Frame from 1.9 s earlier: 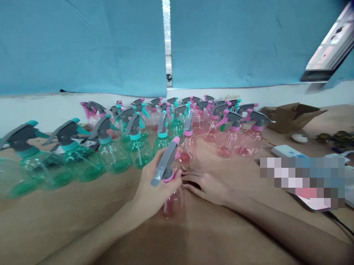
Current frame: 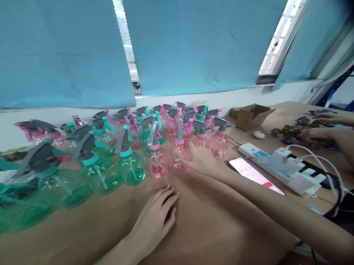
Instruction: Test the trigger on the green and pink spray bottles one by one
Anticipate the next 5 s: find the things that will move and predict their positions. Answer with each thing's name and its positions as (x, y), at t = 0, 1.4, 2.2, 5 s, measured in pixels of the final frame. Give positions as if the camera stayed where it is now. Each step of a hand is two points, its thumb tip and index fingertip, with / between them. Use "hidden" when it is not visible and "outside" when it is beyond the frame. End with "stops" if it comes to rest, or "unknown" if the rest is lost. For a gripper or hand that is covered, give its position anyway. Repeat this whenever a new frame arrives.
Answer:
pink spray bottle: (199, 141) (200, 144) (199, 198) (121, 233)
left hand: (172, 208)/(180, 196) (182, 193)/(188, 186) (176, 202)/(169, 175) (133, 211)/(136, 205)
right hand: (179, 158)/(185, 145) (195, 146)/(204, 136) (192, 231)/(193, 176) (158, 210)/(150, 200)

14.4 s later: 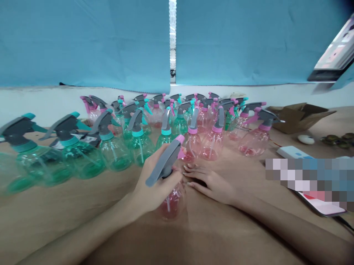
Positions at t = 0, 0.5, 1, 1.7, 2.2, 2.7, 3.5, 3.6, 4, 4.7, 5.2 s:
pink spray bottle: (169, 189) (171, 188) (173, 186) (240, 174) (258, 165) (244, 144) (236, 135) stops
pink spray bottle: (257, 138) (257, 138) (257, 138) (257, 138) (257, 138) (257, 138) (257, 138) (257, 138) (258, 133) (258, 134) (268, 157)
right hand: (191, 186)/(182, 175) (191, 185)/(183, 175) (194, 190)/(186, 171) (247, 214)/(242, 163) (257, 183)/(257, 158) (242, 150)/(248, 136) (235, 139)/(242, 130) unknown

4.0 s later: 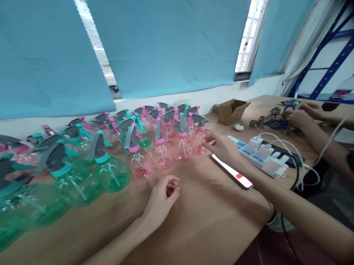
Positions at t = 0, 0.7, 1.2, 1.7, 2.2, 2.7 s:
pink spray bottle: (200, 137) (203, 136) (208, 158) (180, 185) (119, 235) (109, 240)
left hand: (177, 188)/(178, 182) (178, 188)/(180, 181) (179, 187)/(181, 182) (172, 196)/(161, 169) (119, 234)/(123, 210) (99, 220)/(100, 188)
right hand: (202, 143)/(204, 140) (199, 143)/(203, 130) (204, 170)/(208, 149) unknown

